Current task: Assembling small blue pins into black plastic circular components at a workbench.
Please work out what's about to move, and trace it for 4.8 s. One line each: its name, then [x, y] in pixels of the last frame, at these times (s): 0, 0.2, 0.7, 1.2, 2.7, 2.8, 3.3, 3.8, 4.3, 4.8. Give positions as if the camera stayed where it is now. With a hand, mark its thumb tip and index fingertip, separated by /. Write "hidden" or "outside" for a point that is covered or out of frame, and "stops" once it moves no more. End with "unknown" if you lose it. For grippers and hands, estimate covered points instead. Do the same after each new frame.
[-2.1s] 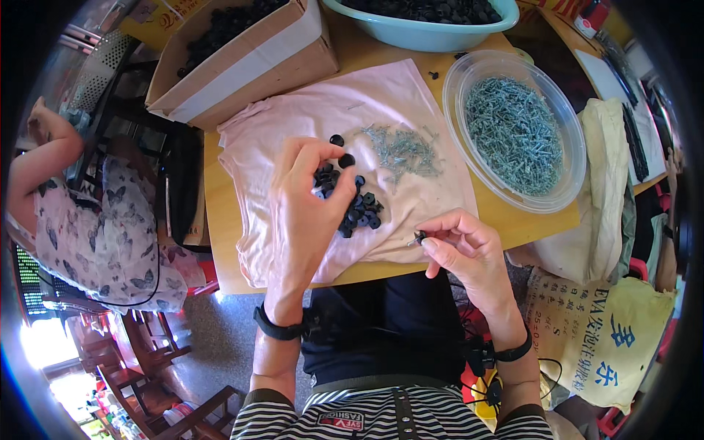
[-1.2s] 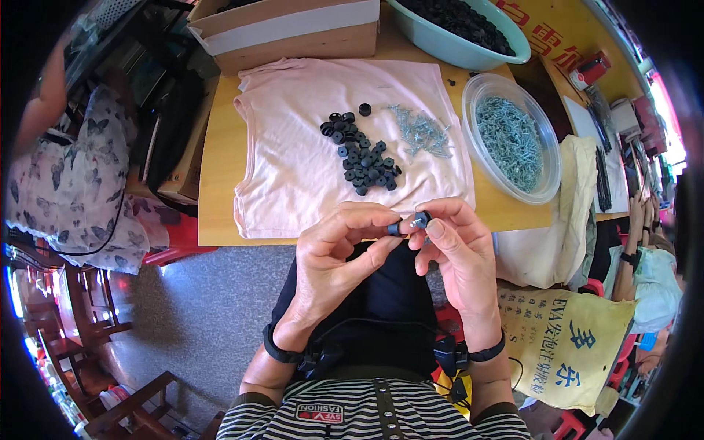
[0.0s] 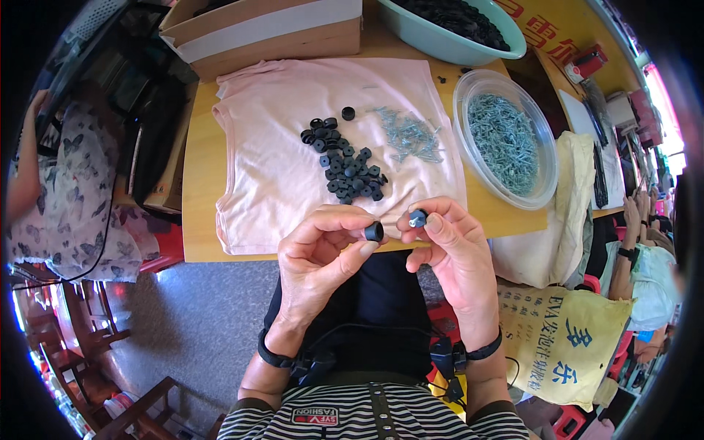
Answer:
black round plastic cap: [374, 231] [380, 233] [377, 237] [385, 242] [388, 246] [389, 247] [417, 169] hidden hidden hidden
black plastic disc with pin: [417, 218] [424, 219] [398, 239] [394, 243] [391, 244] [392, 246] [419, 169] hidden hidden hidden
black plastic disc with hole: hidden hidden hidden hidden hidden hidden hidden hidden [383, 153] [407, 174]
left hand: [369, 245]/[360, 220] [376, 248]/[367, 222] [370, 254]/[365, 227] [377, 260]/[374, 239] [381, 263]/[377, 245] [381, 262]/[377, 246] [366, 219]/[369, 198] [311, 194]/[311, 178] [316, 188]/[316, 173] [391, 170]/[391, 162]
right hand: [434, 222]/[415, 209] [440, 224]/[422, 209] [402, 256]/[414, 229] [407, 255]/[410, 233] [396, 258]/[399, 232] [396, 259]/[399, 235] [428, 180]/[436, 156] [435, 69]/[429, 52] [394, 166]/[393, 153] [446, 209]/[441, 198]

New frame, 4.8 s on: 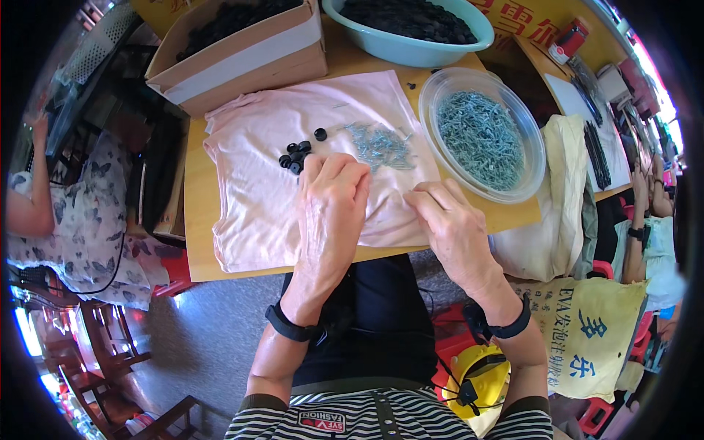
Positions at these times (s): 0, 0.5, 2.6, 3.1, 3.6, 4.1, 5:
black plastic disc with hole: [380, 182] [405, 200] [410, 229] [373, 258] [361, 268] [360, 245] [376, 233]
small bluish metal pin: hidden hidden hidden [356, 260] [352, 253] [348, 248] [361, 250]
left hand: [362, 180]/[361, 173] [360, 177]/[358, 173] [346, 260]/[351, 231] [347, 273]/[340, 260] [349, 286]/[344, 274] [345, 258]/[338, 232] [320, 151]/[314, 135]
right hand: [423, 211]/[416, 201] [414, 208]/[412, 200] [421, 229]/[402, 216] [390, 256]/[370, 248] [373, 265]/[364, 265] [371, 253]/[363, 233] [382, 243]/[381, 228]

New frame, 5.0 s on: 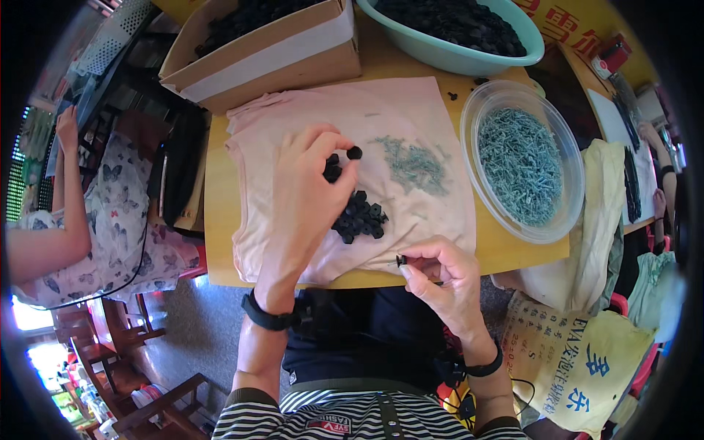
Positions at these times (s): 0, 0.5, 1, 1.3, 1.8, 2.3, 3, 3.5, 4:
black round plastic cap: [354, 153] [382, 278] [361, 289] [369, 297] [362, 288] [375, 285] [378, 287] [384, 291] [375, 277]
black plastic disc with hole: [400, 261] [403, 287] [397, 281] [400, 281] [380, 288] [384, 282] [387, 280] [391, 286] [382, 274]
left hand: [350, 167]/[344, 149] [379, 289]/[388, 261] [366, 300]/[361, 273] [368, 306]/[361, 283] [357, 298]/[356, 272] [370, 298]/[369, 277] [376, 301]/[372, 281] [382, 305]/[376, 287] [378, 289]/[370, 270]
right hand: [405, 272]/[406, 256] [407, 300]/[404, 279] [407, 293]/[400, 268] [409, 290]/[401, 268] [387, 301]/[388, 278] [397, 297]/[390, 276] [389, 298]/[389, 270] [394, 292]/[392, 275] [390, 279]/[382, 261]

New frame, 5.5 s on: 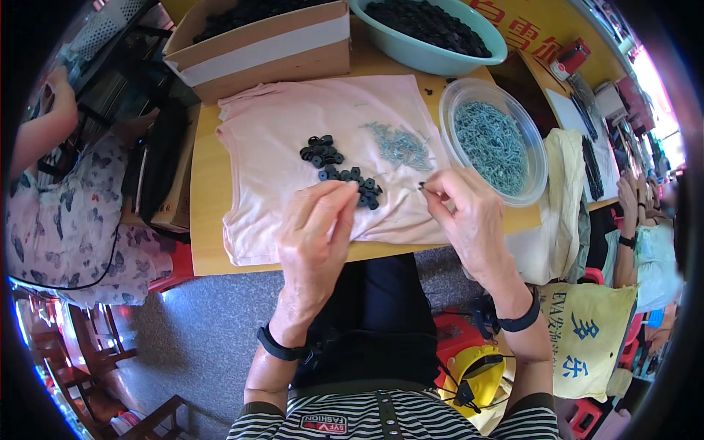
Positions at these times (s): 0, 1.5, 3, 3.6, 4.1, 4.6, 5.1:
black plastic disc with hole: [422, 186] [418, 220] [384, 240] [394, 215] [399, 210] [422, 209] [393, 241]
small bluish metal pin: hidden [390, 224] hidden hidden hidden [418, 214] [384, 248]
black round plastic cap: hidden hidden hidden [315, 146] [348, 172] [359, 226] [375, 234]
left hand: [349, 199]/[349, 188] [382, 233]/[382, 214] [369, 255]/[374, 228] [322, 146]/[316, 137] [350, 185]/[346, 161] [363, 241]/[350, 225] [377, 249]/[352, 209]
right hand: [431, 196]/[436, 194] [432, 227]/[415, 213] [388, 249]/[380, 233] [403, 223]/[397, 212] [406, 221]/[399, 206] [432, 213]/[414, 199] [404, 247]/[393, 227]

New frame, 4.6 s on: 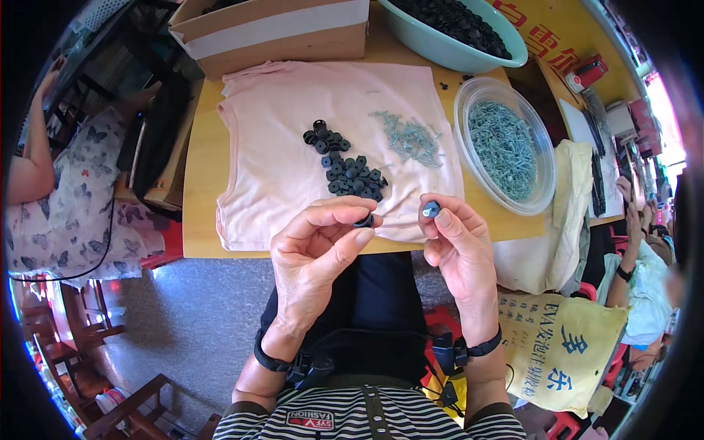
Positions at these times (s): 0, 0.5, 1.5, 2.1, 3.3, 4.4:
black plastic disc with hole: [431, 208] [400, 240] [413, 218] [426, 211] [407, 236] [411, 241]
small bluish metal pin: [427, 212] [389, 247] [401, 225] [423, 215] [399, 236] [400, 241]
black round plastic cap: [364, 220] [380, 231] [377, 227] [382, 235] [391, 235] [383, 240]
left hand: [366, 237]/[354, 219] [381, 247]/[358, 201] [371, 243]/[367, 213] [373, 252]/[370, 220] [385, 253]/[380, 222] [376, 254]/[372, 225]
right hand: [442, 213]/[423, 196] [411, 248]/[401, 225] [427, 222]/[412, 207] [443, 209]/[416, 209] [416, 249]/[412, 223] [420, 256]/[424, 231]

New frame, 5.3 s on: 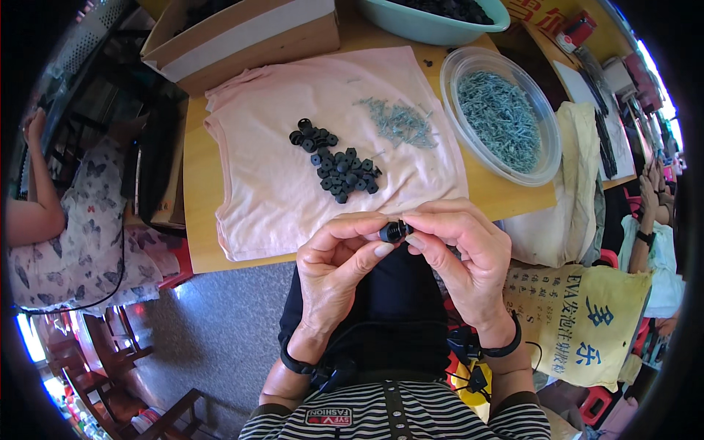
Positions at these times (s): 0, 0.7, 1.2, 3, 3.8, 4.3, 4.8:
black plastic disc with hole: [405, 230] [407, 232] [422, 226] [396, 259] [402, 215] hidden hidden
black round plastic cap: [391, 232] [396, 234] [394, 232] [393, 260] [399, 215] hidden hidden
left hand: [385, 251]/[375, 222] [390, 253]/[383, 225] [388, 251]/[384, 223] [392, 276]/[382, 259] [375, 241]/[367, 205] [305, 152]/[299, 129] [267, 46]/[258, 22]
right hand: [415, 241]/[415, 219] [417, 244]/[416, 222] [435, 237]/[429, 215] [404, 267]/[408, 247] [418, 212]/[415, 177] [446, 6]/outside outside

